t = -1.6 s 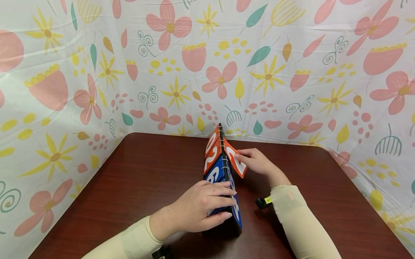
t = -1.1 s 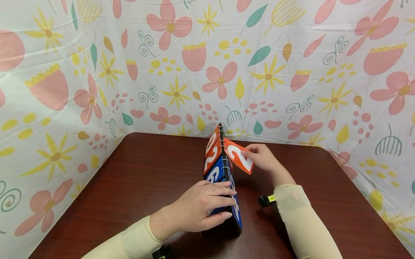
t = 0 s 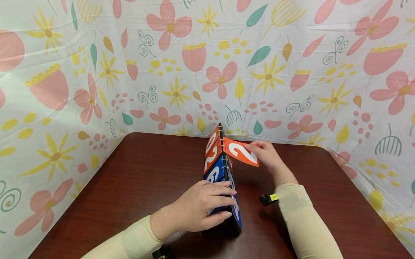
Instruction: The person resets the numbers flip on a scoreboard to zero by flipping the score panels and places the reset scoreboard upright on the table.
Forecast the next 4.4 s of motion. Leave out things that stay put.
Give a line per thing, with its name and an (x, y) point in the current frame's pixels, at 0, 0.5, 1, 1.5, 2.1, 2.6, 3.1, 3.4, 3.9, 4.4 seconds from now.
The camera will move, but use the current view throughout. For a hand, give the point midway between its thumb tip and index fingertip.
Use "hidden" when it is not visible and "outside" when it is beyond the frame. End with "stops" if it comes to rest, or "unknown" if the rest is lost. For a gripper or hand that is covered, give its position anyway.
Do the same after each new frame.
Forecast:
orange number card (2/1): (241, 153) (241, 153) (239, 153) (240, 153) (240, 153) (241, 152) (244, 144) (242, 137) (239, 132) (235, 130)
right hand: (253, 146) (253, 146) (252, 147) (253, 147) (252, 147) (254, 145) (261, 137) (256, 133) (245, 136) (241, 136)

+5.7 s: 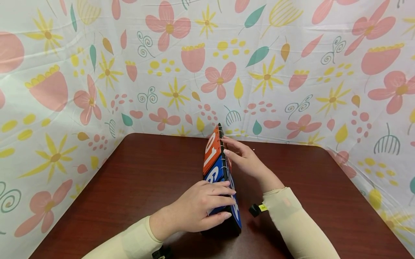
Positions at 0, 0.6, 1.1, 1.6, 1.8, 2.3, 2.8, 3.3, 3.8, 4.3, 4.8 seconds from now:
orange number card (1/0): hidden hidden hidden (230, 163) (230, 163) (234, 162) (235, 160) (235, 159) stops
right hand: (229, 146) (233, 153) (233, 152) (234, 153) (235, 156) (241, 159) (242, 158) (243, 158) (243, 157) (244, 154) (247, 153)

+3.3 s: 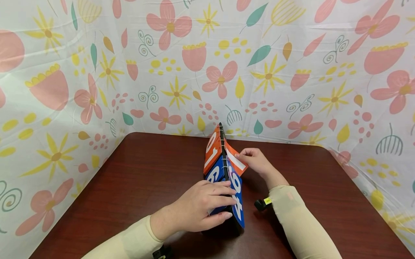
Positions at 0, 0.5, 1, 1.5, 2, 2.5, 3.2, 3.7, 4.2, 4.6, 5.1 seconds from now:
orange number card (1/0): (236, 159) (236, 159) (237, 157) (237, 156) (238, 155) (240, 154) (241, 152) (242, 149) (243, 140) (239, 132) (239, 132)
right hand: (244, 158) (244, 156) (245, 154) (248, 152) (248, 151) (251, 149) (251, 145) (255, 142) (263, 131) (255, 128) (240, 137)

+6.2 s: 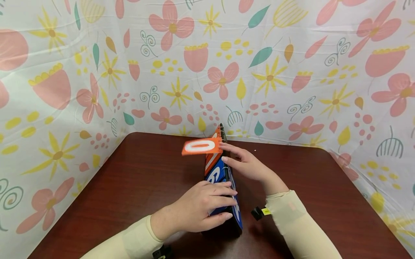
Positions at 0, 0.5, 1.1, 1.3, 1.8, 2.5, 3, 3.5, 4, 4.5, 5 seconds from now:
orange number card (1/0): (201, 147) (213, 158) stops
blue number card (6/5): (232, 178) (232, 178) (232, 178) (232, 178) (233, 178) (242, 180) (244, 180) (239, 180) stops
right hand: (227, 153) (227, 154) (232, 147) (234, 149) (236, 162) (243, 170) (245, 172) (239, 171) stops

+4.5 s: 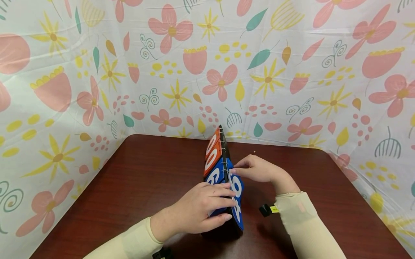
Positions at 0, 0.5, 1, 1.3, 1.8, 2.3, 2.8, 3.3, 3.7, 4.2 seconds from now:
blue number card (6/5): (236, 181) (238, 181) (242, 180) (242, 178) (247, 175) (251, 165) (251, 160) (241, 152) (237, 152) (237, 153)
blue number card (5/4): hidden hidden hidden hidden (238, 189) (246, 186) (253, 178) (234, 182) stops
right hand: (237, 173) (240, 172) (247, 175) (247, 172) (252, 164) (262, 151) (268, 144) (259, 142) (250, 144) (249, 146)

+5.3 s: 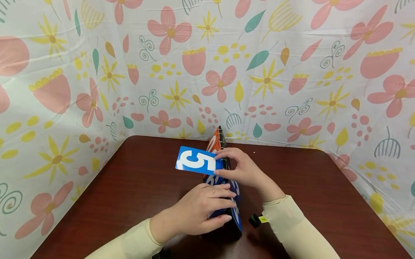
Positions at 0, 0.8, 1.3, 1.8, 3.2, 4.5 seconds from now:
blue number card (6/5): (196, 160) (198, 160) (214, 179) stops
blue number card (5/4): (234, 186) (234, 186) (234, 186) (234, 186) (242, 180) (240, 177)
right hand: (222, 166) (222, 169) (223, 174) (235, 165) (243, 171) (244, 170)

